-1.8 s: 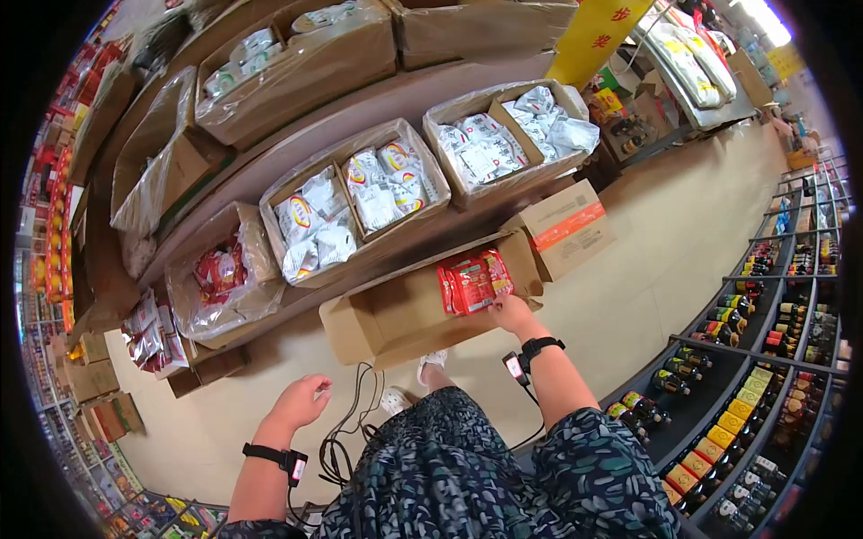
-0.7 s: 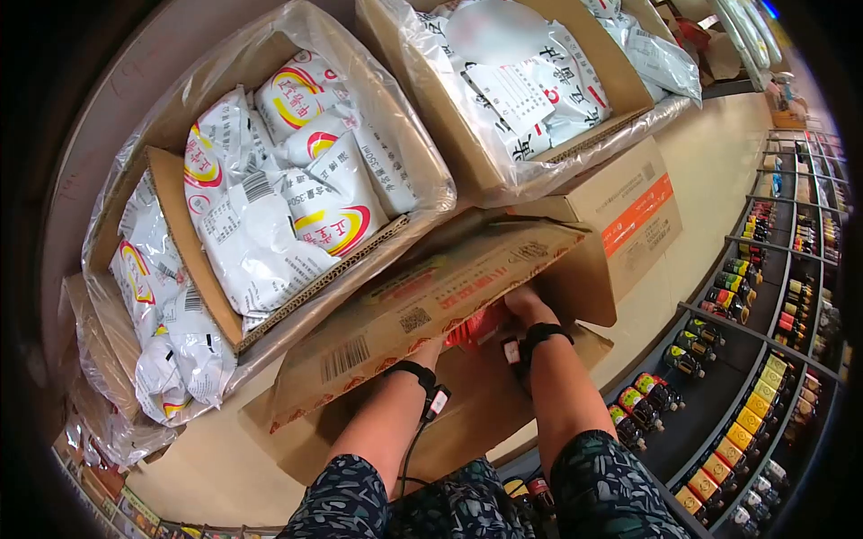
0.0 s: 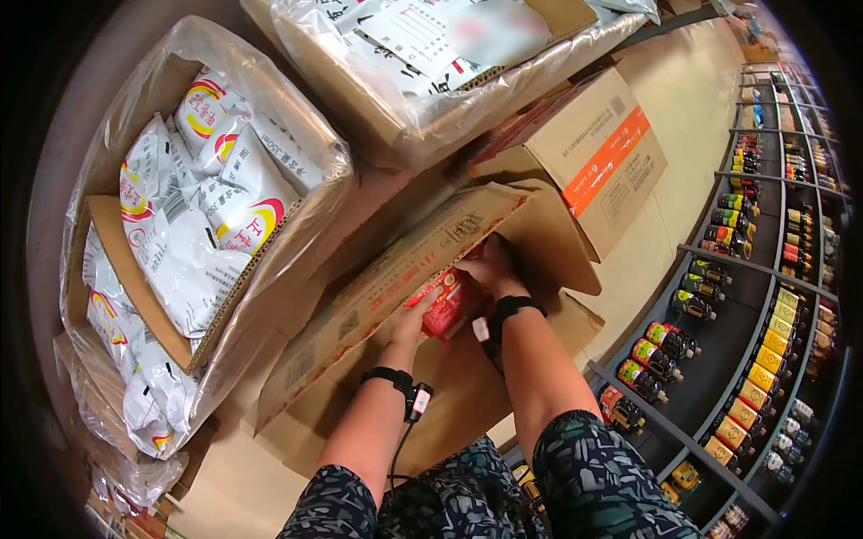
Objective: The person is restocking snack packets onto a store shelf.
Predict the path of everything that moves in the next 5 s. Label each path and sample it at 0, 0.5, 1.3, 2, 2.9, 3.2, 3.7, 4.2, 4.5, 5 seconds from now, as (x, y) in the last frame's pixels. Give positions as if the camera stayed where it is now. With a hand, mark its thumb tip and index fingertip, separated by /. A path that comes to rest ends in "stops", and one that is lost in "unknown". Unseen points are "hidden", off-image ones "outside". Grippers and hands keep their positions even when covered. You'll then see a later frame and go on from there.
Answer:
thick stack of red snack packets: (440, 305) (433, 311) (340, 514) outside outside outside hidden hidden hidden outside
smaller stack of red snack packets: (467, 283) (461, 279) (547, 499) (410, 374) (428, 296) (360, 499) hidden hidden hidden hidden
left hand: (439, 285)/(423, 272) (417, 291)/(416, 284) (304, 501)/(334, 449) outside outside/(264, 535) outside outside outside unknown
right hand: (454, 257)/(473, 230) (447, 254)/(452, 243) (577, 486)/(542, 431) (410, 346)/(408, 340) (429, 280)/(418, 271) (331, 500)/(302, 449) unknown

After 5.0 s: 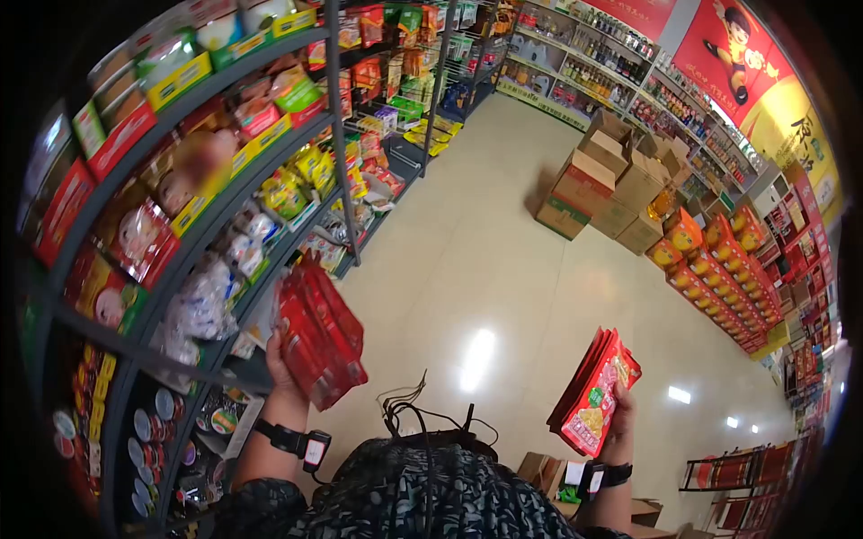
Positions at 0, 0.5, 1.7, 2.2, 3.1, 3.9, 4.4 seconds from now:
thick stack of red snack packets: (321, 331) (407, 168) (428, 151) (417, 186) (407, 173) (399, 181) (408, 188)
smaller stack of red snack packets: (595, 392) (559, 174) (439, 137) (434, 176) (409, 145) hidden hidden
left hand: (270, 321)/(304, 297) (385, 156)/(389, 157) (425, 147)/(421, 151) (415, 182)/(411, 184) (406, 170)/(399, 171) (395, 188)/(396, 186) (393, 187)/(396, 183)
right hand: (618, 380)/(599, 365) (565, 162)/(555, 162) (437, 133)/(433, 135) (430, 174)/(428, 175) (417, 151)/(415, 146) (406, 180)/(402, 176) (408, 177)/(400, 179)

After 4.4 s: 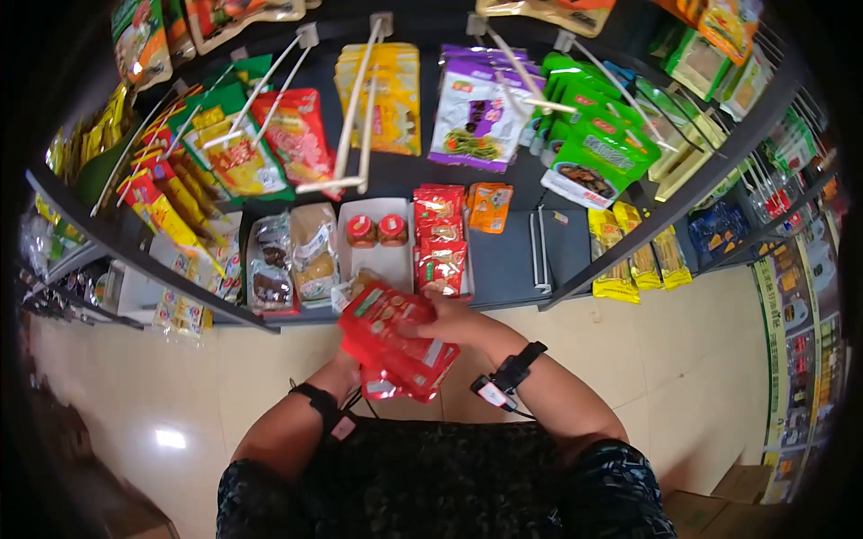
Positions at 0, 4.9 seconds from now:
right hand: (406, 324)/(413, 297) (318, 190)/(301, 178)

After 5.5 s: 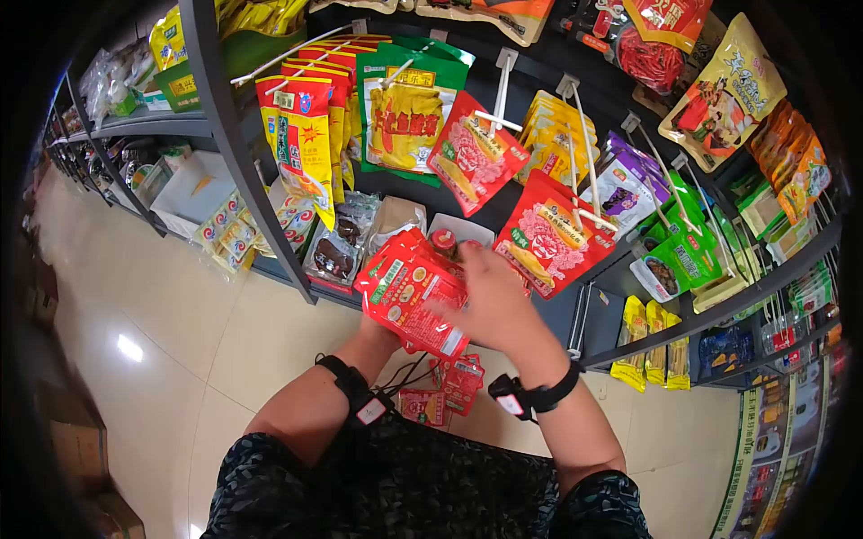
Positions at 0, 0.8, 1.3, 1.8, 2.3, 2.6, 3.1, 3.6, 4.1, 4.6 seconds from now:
thick stack of red snack packets: (411, 291) (414, 288) (413, 286) (407, 281) (403, 268) (403, 275) (401, 272) (400, 279) (403, 274) (405, 274)
red snack packet: hidden (496, 221) (493, 200) (481, 168) stops
red snack packet: hidden hidden hidden hidden hidden hidden hidden (436, 253) (501, 202) (496, 199)
left hand: (395, 258)/(427, 251) (398, 266)/(418, 259) (393, 266)/(413, 259) (379, 262)/(400, 256) (345, 254)/(406, 244) (336, 253)/(407, 242) (332, 250)/(405, 238) (337, 245)/(400, 233) (371, 251)/(400, 245) (376, 251)/(403, 247)
right hand: (442, 290)/(464, 251) (482, 234)/(479, 217) (484, 197)/(480, 179) (477, 212)/(473, 220) (403, 320)/(416, 250) (406, 326)/(410, 258) (402, 332)/(405, 268) (433, 291)/(432, 254) (516, 230)/(510, 203) (511, 224)/(506, 201)

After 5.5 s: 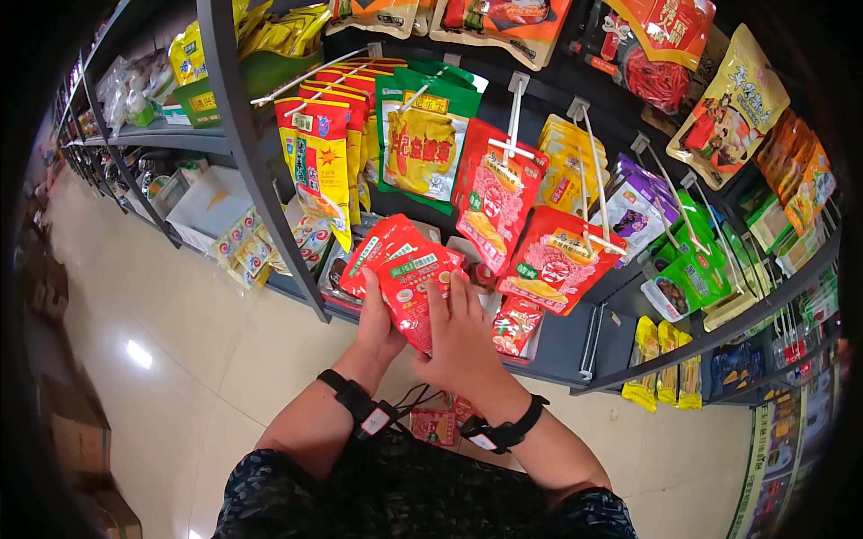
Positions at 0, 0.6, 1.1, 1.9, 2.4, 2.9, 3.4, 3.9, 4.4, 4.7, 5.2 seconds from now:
red snack packet: (422, 292) (486, 230) (490, 195) (492, 184) (492, 184) hidden hidden hidden hidden hidden hidden
red snack packet: hidden hidden hidden (417, 286) (490, 239) (492, 223) (490, 186) (490, 186) (490, 186) hidden hidden
red snack packet: hidden hidden hidden hidden hidden hidden hidden (420, 293) (492, 234) (496, 219) (488, 190)
left hand: (364, 265)/(415, 258) (391, 268)/(403, 264) (390, 269)/(399, 265) (362, 263)/(404, 254) (372, 263)/(404, 256) (370, 263)/(404, 256) (399, 273)/(398, 260) (350, 269)/(404, 257) (388, 271)/(404, 264) (395, 274)/(403, 265) (404, 279)/(406, 264)
right hand: (425, 345)/(437, 279) (496, 256)/(495, 232) (504, 214)/(497, 208) (426, 335)/(431, 281) (497, 260)/(494, 233) (501, 233)/(492, 214) (418, 310)/(439, 283) (433, 331)/(438, 280) (508, 255)/(503, 233) (510, 234)/(499, 219) (417, 348)/(441, 277)

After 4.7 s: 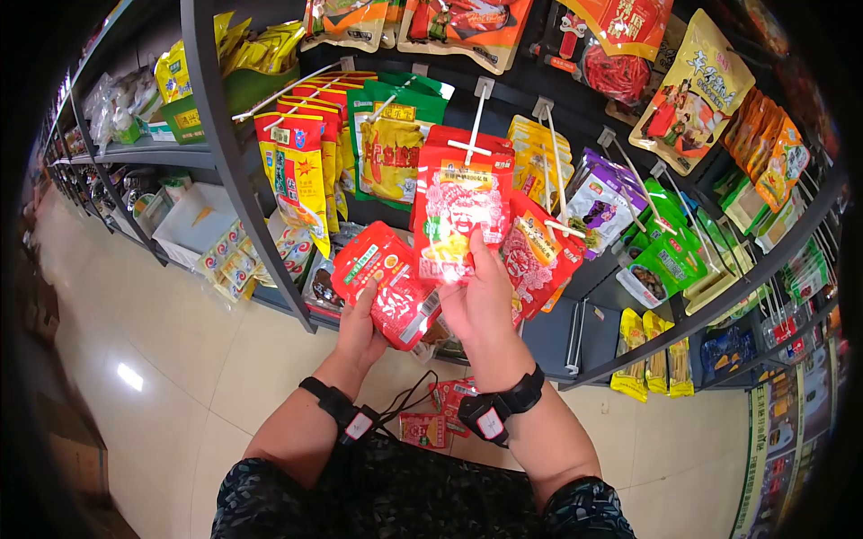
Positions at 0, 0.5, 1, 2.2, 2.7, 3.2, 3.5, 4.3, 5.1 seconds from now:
red snack packet: (462, 216) (454, 189) (454, 189) hidden hidden hidden hidden hidden hidden
red snack packet: hidden (400, 298) (440, 249) (459, 204) (459, 204) hidden hidden hidden hidden
red snack packet: hidden hidden hidden (400, 294) (463, 233) (459, 222) (455, 197) (455, 197) hidden
red snack packet: hidden hidden hidden hidden hidden hidden hidden (405, 274) (452, 209)
left hand: (373, 275)/(380, 267) (381, 280)/(383, 267) (340, 270)/(376, 260) (363, 274)/(369, 265) (355, 271)/(356, 263) (356, 271)/(359, 261) (357, 269)/(359, 259) (338, 268)/(367, 258) (365, 272)/(359, 259)
right hand: (476, 228)/(465, 216) (397, 346)/(416, 275) (435, 295)/(440, 253) (390, 347)/(410, 282) (466, 266)/(469, 238) (467, 246)/(469, 223) (463, 247)/(448, 259) (423, 309)/(429, 265) (457, 245)/(448, 244)

